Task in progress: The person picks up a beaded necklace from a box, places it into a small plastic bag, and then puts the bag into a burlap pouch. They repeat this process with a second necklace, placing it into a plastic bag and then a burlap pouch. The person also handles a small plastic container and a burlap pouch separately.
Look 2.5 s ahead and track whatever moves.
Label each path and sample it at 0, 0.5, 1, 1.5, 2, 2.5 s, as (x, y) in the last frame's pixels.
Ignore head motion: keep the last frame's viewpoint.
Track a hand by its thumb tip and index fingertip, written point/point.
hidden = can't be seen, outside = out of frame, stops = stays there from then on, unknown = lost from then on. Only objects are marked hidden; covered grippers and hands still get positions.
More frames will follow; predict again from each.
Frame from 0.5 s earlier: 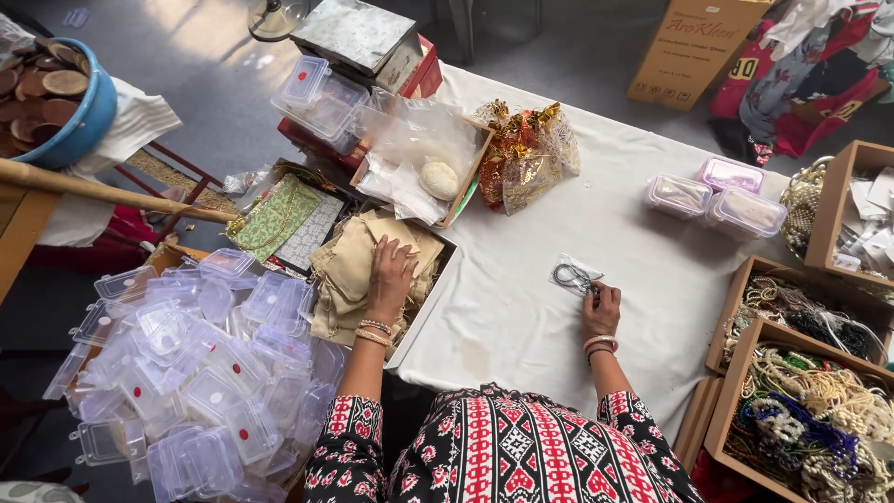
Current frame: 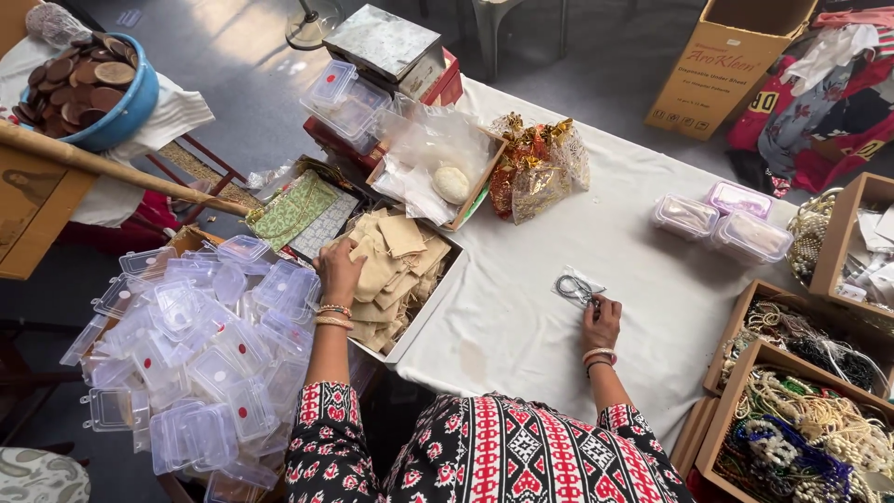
burlap drawstring pouch: (369, 271) (464, 307) (533, 300) stops
small plastic bag with dark necklace: (577, 288) (577, 288) (577, 288) (586, 290) (607, 306) (581, 326)
left hand: (364, 258)/(352, 245) (455, 294)/(457, 287) (569, 312)/(553, 306) (565, 317)/(556, 317) (564, 315)/(556, 315) (567, 316)/(563, 312)
right hand: (592, 304)/(594, 293) (584, 316)/(592, 305) (561, 324)/(559, 316) (588, 300)/(598, 274) (607, 313)/(610, 306) (584, 335)/(582, 320)

